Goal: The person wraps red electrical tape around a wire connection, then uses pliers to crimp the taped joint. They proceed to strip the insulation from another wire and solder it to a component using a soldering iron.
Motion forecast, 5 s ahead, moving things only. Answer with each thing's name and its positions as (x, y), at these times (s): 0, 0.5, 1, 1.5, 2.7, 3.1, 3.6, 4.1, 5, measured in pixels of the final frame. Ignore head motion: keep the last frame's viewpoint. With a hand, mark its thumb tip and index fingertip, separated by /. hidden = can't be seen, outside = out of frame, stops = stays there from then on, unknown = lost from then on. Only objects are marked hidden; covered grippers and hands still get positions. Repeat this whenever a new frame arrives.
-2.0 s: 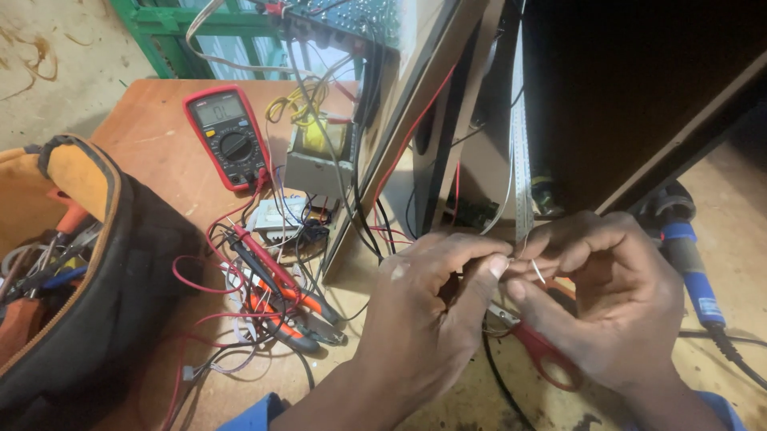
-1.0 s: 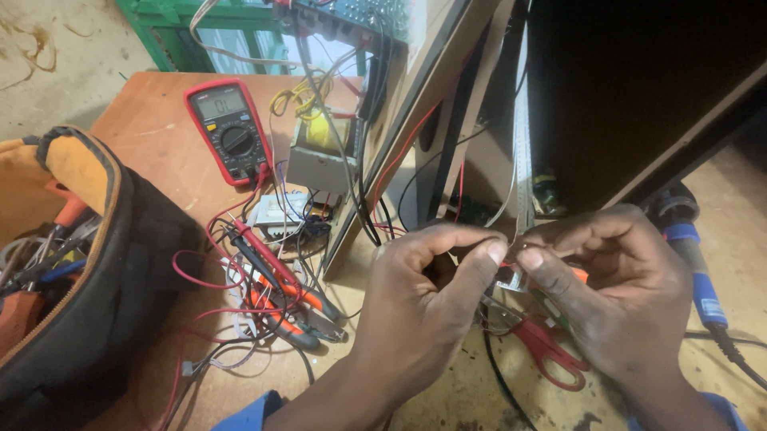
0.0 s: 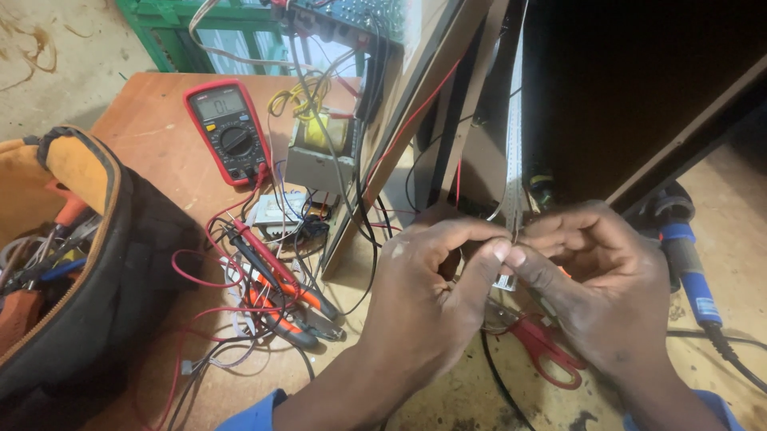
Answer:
thin grey-white wire with spliced end: (512, 239) (517, 240) (512, 236) (515, 237) (515, 223) stops
left hand: (506, 242)/(512, 242) (505, 249)/(503, 246) (509, 248)/(503, 247) (511, 238)/(504, 252) (510, 228)/(519, 249) (497, 211)/(502, 228) (506, 216)/(518, 232) (498, 212)/(509, 234) (505, 221)/(517, 237)
right hand: (506, 255)/(531, 241) (512, 265)/(529, 235) (513, 271)/(513, 235) (531, 247)/(534, 247) (516, 240)/(512, 227) (527, 233)/(532, 217) (524, 241)/(526, 232) (520, 243)/(533, 235) (517, 239)/(550, 223)

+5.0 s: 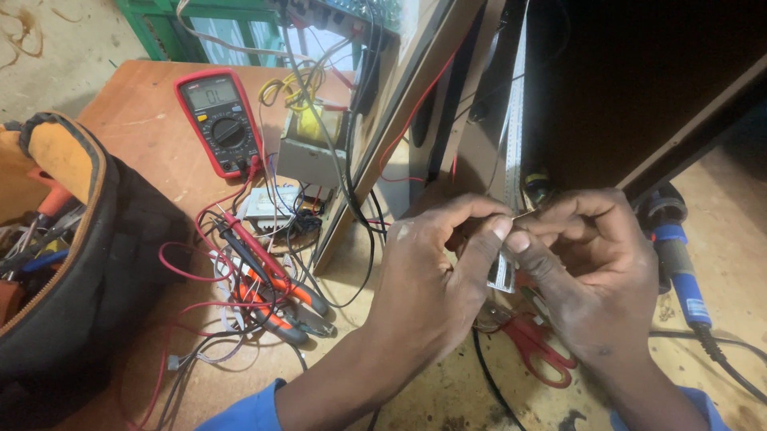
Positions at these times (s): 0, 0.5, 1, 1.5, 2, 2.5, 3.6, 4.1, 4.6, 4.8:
thin grey-white wire with spliced end: (514, 219) (513, 220) (506, 223) (510, 231) (521, 236) (535, 236) (519, 226) (516, 229) (523, 219) (521, 219)
left hand: (501, 219)/(513, 235) (499, 220)/(505, 246) (502, 230)/(506, 245) (502, 233)/(501, 242) (516, 244)/(519, 235) (526, 252)/(528, 237) (486, 248)/(514, 228) (485, 232)/(499, 240) (482, 247)/(506, 236) (480, 250)/(499, 235)
right hand: (513, 237)/(547, 222) (508, 245)/(550, 223) (539, 236)/(521, 228) (514, 243)/(520, 235) (530, 238)/(539, 241) (553, 235)/(547, 256) (525, 249)/(532, 242) (526, 242)/(540, 237) (547, 220)/(538, 270) (586, 232)/(550, 215)

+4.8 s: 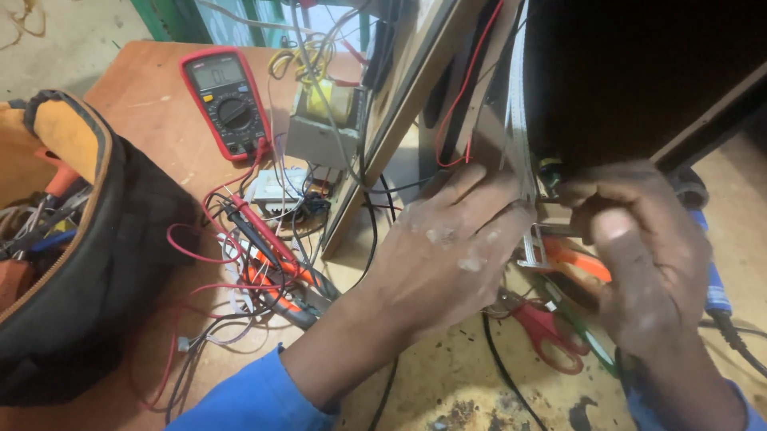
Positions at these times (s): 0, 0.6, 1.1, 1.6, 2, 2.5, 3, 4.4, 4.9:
thin grey-white wire with spliced end: (539, 201) (531, 206) (529, 199) (511, 195) (498, 193) (496, 186) (459, 197) stops
bundle of solder wire: (497, 304) (497, 304) (497, 304) (497, 304) (475, 294) (477, 302) (526, 285) (474, 268) (499, 287)
left hand: (494, 234)/(515, 219) (509, 211)/(520, 212) (505, 209)/(509, 216) (497, 212)/(499, 200) (493, 204)/(500, 197) (482, 204)/(504, 168) (537, 298)/(513, 285) (462, 260)/(448, 289) (464, 294)/(484, 290)
right hand: (608, 215)/(568, 198) (540, 220)/(547, 218) (534, 223)/(548, 206) (582, 226)/(566, 238) (465, 307)/(487, 289) (499, 315)/(494, 310) (541, 273)/(530, 272) (505, 301)/(488, 308) (543, 267)/(527, 284)

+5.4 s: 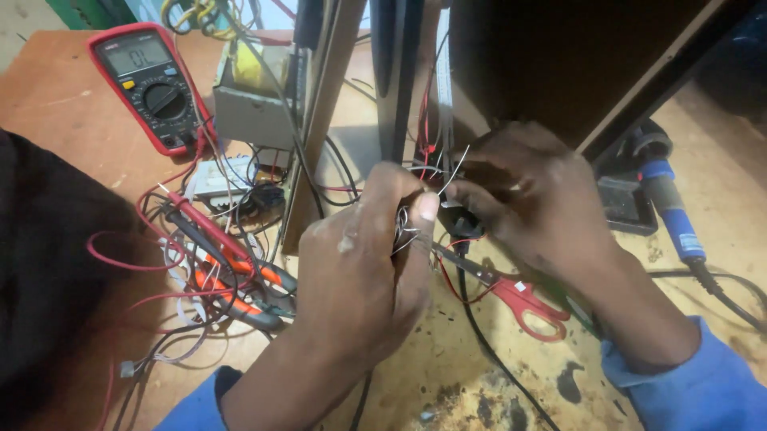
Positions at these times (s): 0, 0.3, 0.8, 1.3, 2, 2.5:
thin grey-white wire with spliced end: (427, 169) (425, 167) (466, 156) (497, 158) (513, 159) (520, 169)
bundle of solder wire: (407, 227) (405, 228) (430, 215) (451, 197) (452, 212) (465, 226)
blue soldering iron: (668, 201) (668, 201) (668, 201) (668, 201) (668, 201) (701, 196)
left hand: (425, 202)/(414, 209) (426, 201)/(419, 208) (464, 197)/(468, 204) (486, 185)/(498, 198) (496, 198)/(484, 228) (511, 223)/(488, 251)
right hand: (454, 184)/(461, 166) (445, 177)/(443, 173) (480, 158)/(485, 163) (506, 172)/(513, 167) (643, 150)/(607, 163) (707, 169)/(664, 170)

